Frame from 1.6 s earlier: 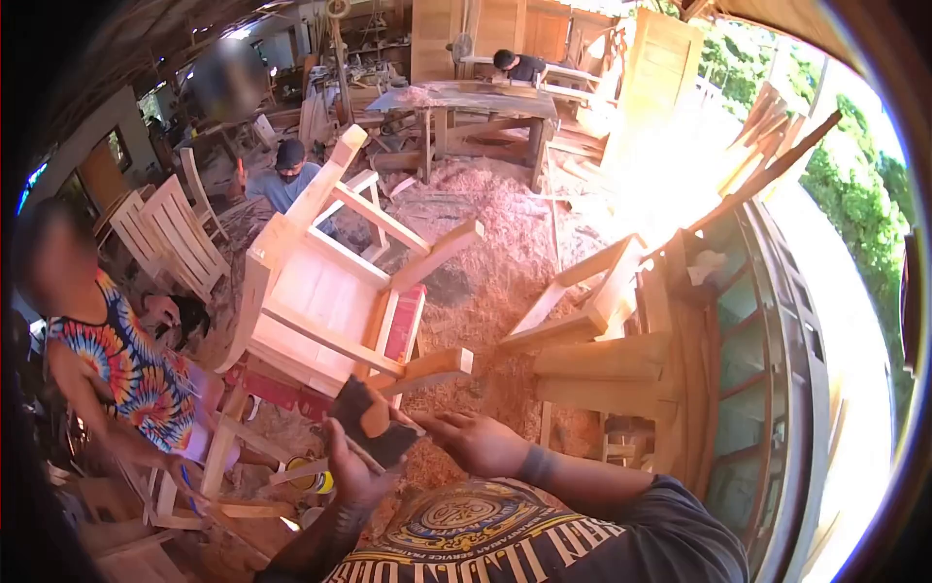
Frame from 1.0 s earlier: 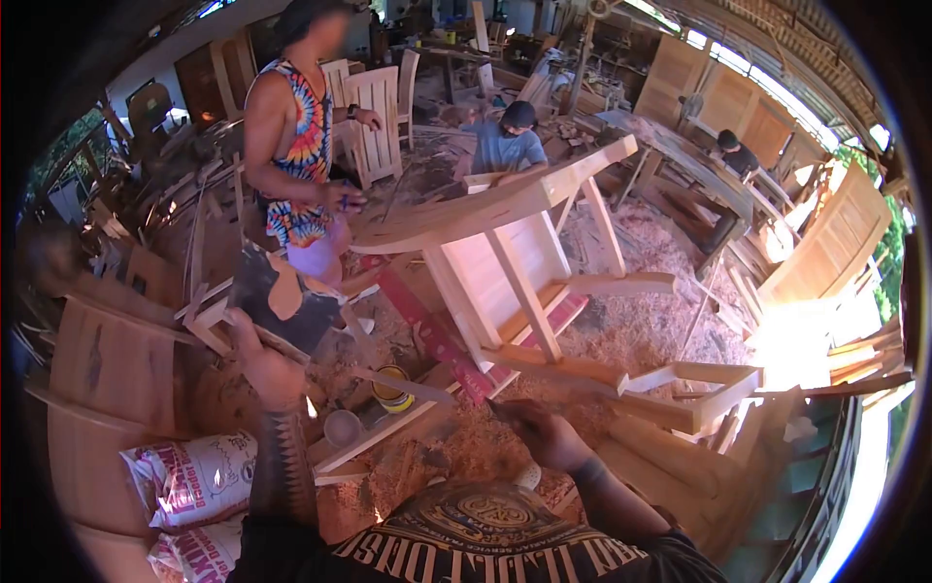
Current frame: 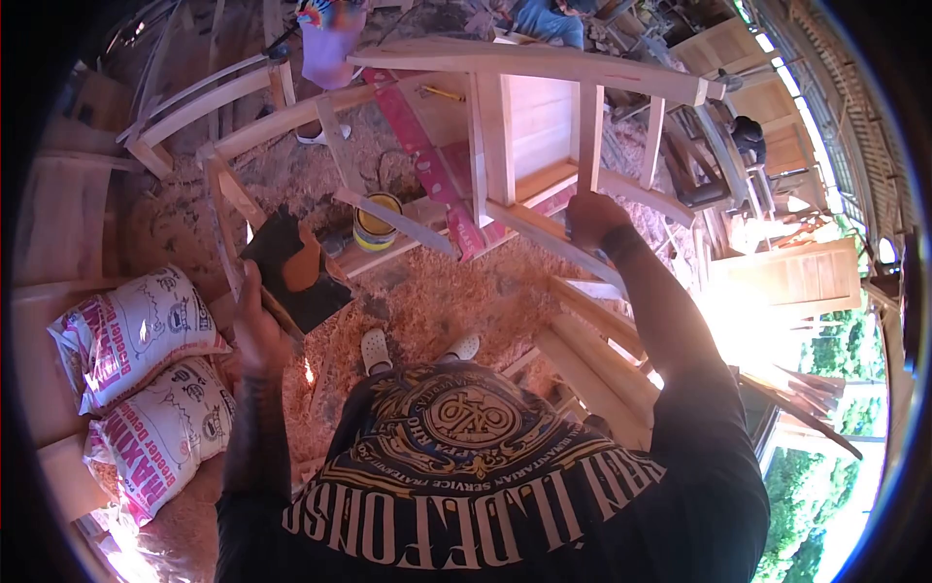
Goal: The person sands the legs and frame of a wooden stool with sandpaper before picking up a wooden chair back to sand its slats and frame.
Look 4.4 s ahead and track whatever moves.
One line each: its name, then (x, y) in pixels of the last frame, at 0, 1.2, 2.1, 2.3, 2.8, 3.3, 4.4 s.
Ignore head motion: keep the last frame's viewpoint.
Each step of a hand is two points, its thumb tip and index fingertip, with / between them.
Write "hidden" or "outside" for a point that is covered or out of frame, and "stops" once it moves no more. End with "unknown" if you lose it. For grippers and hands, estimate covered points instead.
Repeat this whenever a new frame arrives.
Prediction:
wide dark scraper with orange putty: (294, 273) (413, 232) (483, 244) (529, 226) (646, 189) (628, 225) (665, 229)
small dark putty scraper: hidden (488, 225) (572, 250) (589, 273) (724, 247) (672, 183) (662, 185)
left hand: (246, 270)/(267, 250) (383, 215)/(419, 197) (463, 229)/(474, 228) (515, 208)/(531, 200) (646, 178)/(641, 162) (625, 220)/(618, 201) (670, 234)/(651, 215)
right hand: (581, 220)/(579, 217) (497, 254)/(491, 225) (587, 290)/(567, 265) (610, 302)/(591, 278) (734, 259)/(734, 244) (679, 187)/(672, 182) (671, 185)/(660, 191)

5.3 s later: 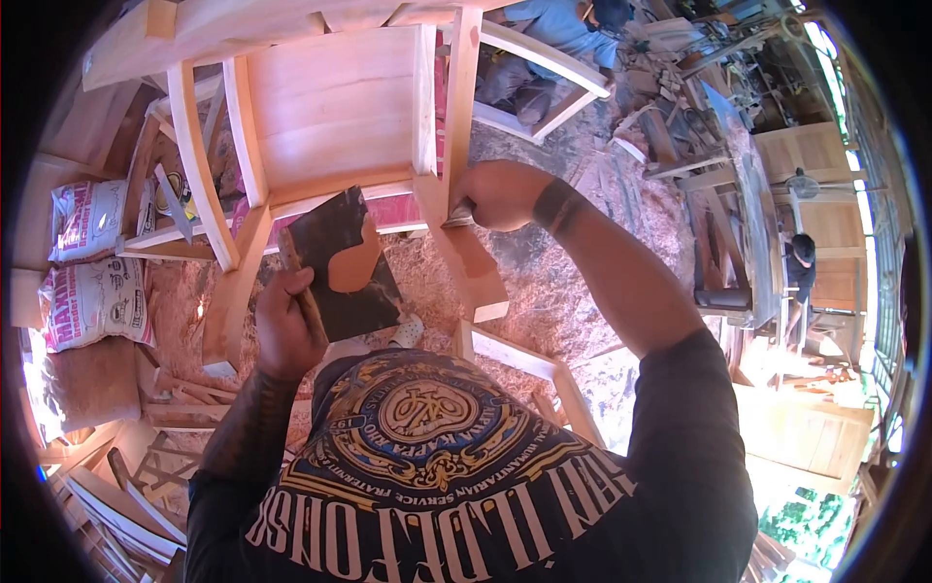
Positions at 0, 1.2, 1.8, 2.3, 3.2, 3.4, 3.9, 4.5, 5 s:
wide dark scraper with orange putty: (342, 267) (362, 248) (347, 270) (351, 252) (302, 248) (312, 243) (391, 235) (429, 201) (387, 206)
small dark putty scraper: (460, 213) (511, 301) (455, 213) (495, 310) (477, 287) (521, 234) (555, 266) (522, 245) (541, 183)
left hand: (298, 271)/(313, 260) (321, 250)/(344, 241) (315, 268)/(329, 266) (318, 252)/(338, 240) (270, 257)/(282, 241) (277, 254)/(291, 241) (348, 231)/(387, 205) (368, 198)/(419, 163) (336, 202)/(389, 160)
right hand: (485, 206)/(453, 210) (548, 299)/(516, 294) (478, 220)/(453, 218) (528, 301)/(489, 306) (487, 266)/(471, 275) (525, 242)/(504, 224) (562, 269)/(543, 236) (527, 280)/(523, 215) (599, 228)/(538, 130)

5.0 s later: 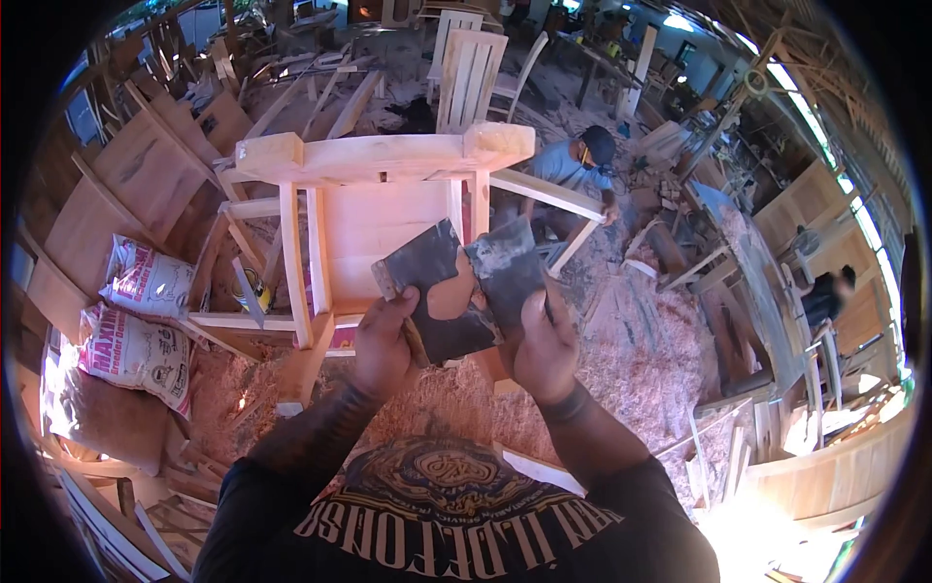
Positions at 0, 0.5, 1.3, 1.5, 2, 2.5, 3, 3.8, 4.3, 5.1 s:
wide dark scraper with orange putty: (437, 294) (353, 285) (342, 272) (342, 264) (376, 269) (275, 298) (276, 326) (281, 344) (282, 348) (306, 340)
small dark putty scraper: (510, 273) (449, 299) (429, 297) (401, 294) (433, 310) (510, 286) (489, 290) (461, 296) (463, 298) (472, 293)
left hand: (411, 288)/(438, 271) (324, 274)/(359, 264) (318, 258)/(358, 254) (316, 251)/(354, 243) (353, 247)/(376, 244) (244, 297)/(259, 278) (246, 330)/(258, 312) (250, 350)/(261, 329) (253, 357)/(263, 336) (276, 343)/(290, 326)
right hand: (539, 288)/(508, 248) (463, 315)/(444, 280) (424, 316)/(397, 274) (401, 326)/(401, 281) (466, 311)/(427, 294) (505, 288)/(499, 278) (470, 313)/(465, 305) (469, 285)/(457, 286) (472, 300)/(457, 303) (483, 303)/(468, 300)

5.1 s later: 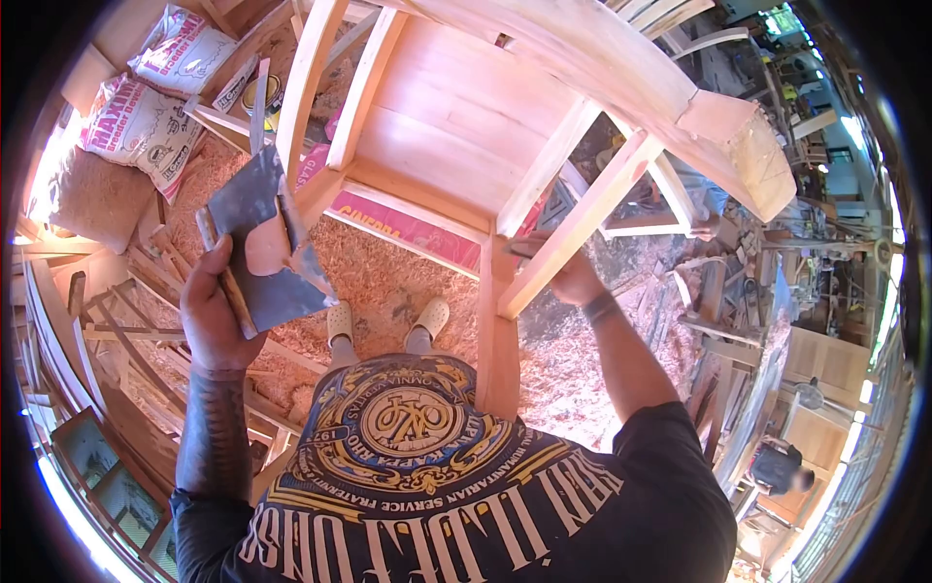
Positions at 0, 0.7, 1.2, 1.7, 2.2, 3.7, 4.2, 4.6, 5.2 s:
wide dark scraper with orange putty: (264, 245) (279, 247) (290, 248) (323, 261) (352, 245) (410, 377) (414, 375) stops
small dark putty scraper: (527, 246) (517, 246) (548, 288) (539, 283) (539, 312) (530, 257) (525, 238) (513, 237) hidden
right hand: (531, 266)/(517, 252) (526, 260)/(506, 242) (535, 299)/(516, 287) (525, 288)/(515, 282) (538, 314)/(521, 306) (537, 260)/(518, 253) (527, 241)/(520, 237) (520, 247)/(505, 237) (513, 267)/(509, 244)

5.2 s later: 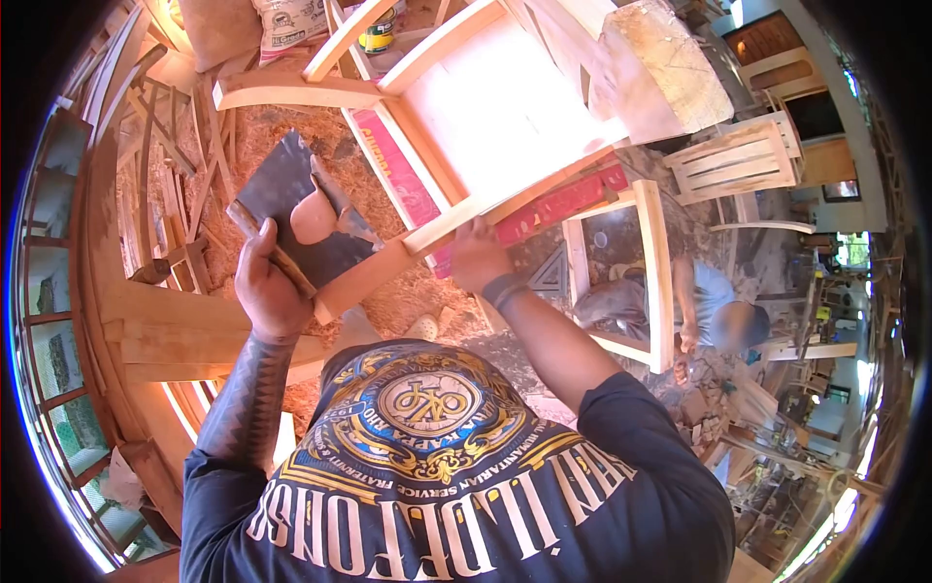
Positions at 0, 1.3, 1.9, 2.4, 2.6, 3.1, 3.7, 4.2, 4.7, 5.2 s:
wide dark scraper with orange putty: (303, 219) (301, 215) (297, 215) (293, 214) (293, 214) (277, 209) (279, 209) (279, 214) (285, 215) (292, 216)
small dark putty scraper: hidden (475, 239) (479, 235) (452, 249) (449, 261) (455, 224) (457, 267) (433, 282) (477, 240) (455, 260)
left hand: (258, 227)/(281, 207) (263, 222)/(283, 204) (259, 222)/(278, 200) (255, 221)/(274, 200) (254, 217)/(275, 200) (248, 213)/(267, 191) (249, 214)/(269, 193) (247, 218)/(268, 198) stops
right hand: (458, 246)/(468, 226) (481, 247)/(466, 238) (487, 241)/(471, 230) (449, 254)/(433, 236) (452, 269)/(433, 244) (471, 231)/(447, 220) (470, 270)/(440, 265) (440, 285)/(430, 260) (483, 245)/(459, 233) (464, 262)/(436, 253)

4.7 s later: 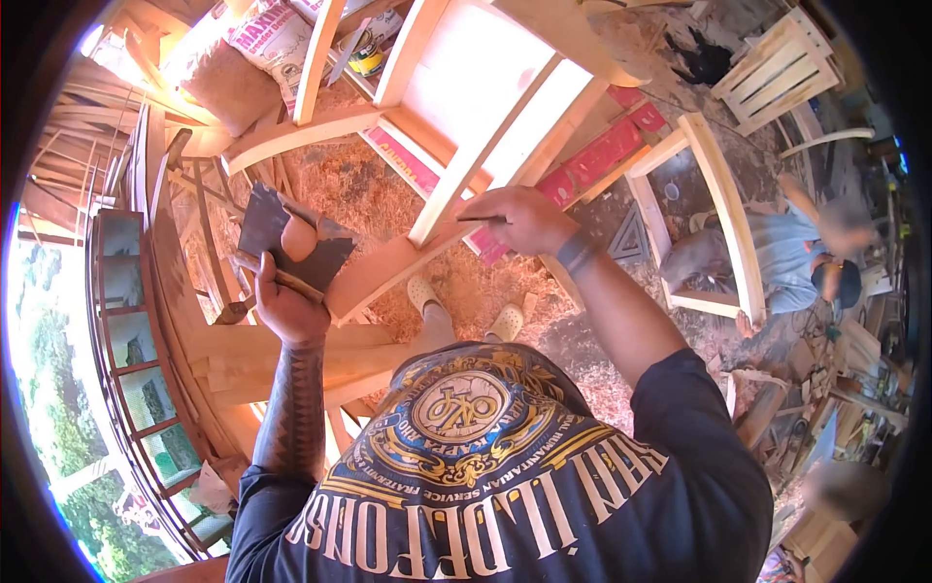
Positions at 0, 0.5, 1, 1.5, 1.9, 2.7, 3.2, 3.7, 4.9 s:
wide dark scraper with orange putty: (293, 243) (297, 242) (299, 241) (384, 247) (458, 221) (618, 271) (641, 320) (588, 275) (653, 54)
small dark putty scraper: (482, 219) (455, 244) (445, 251) (514, 196) (521, 229) (656, 314) (656, 305) (656, 250) (686, 15)
left hand: (261, 255)/(277, 235) (266, 253)/(278, 236) (271, 254)/(284, 240) (336, 249)/(380, 208) (410, 219)/(448, 199) (587, 272)/(593, 275) (610, 318)/(618, 337) (563, 271)/(575, 275) (652, 57)/(628, 45)
right hand: (491, 221)/(462, 216) (467, 243)/(432, 242) (448, 255)/(432, 248) (543, 212)/(515, 153) (534, 285)/(541, 213) (662, 321)/(656, 307) (657, 311)/(644, 302) (684, 248)/(660, 247) (711, 39)/(691, 11)

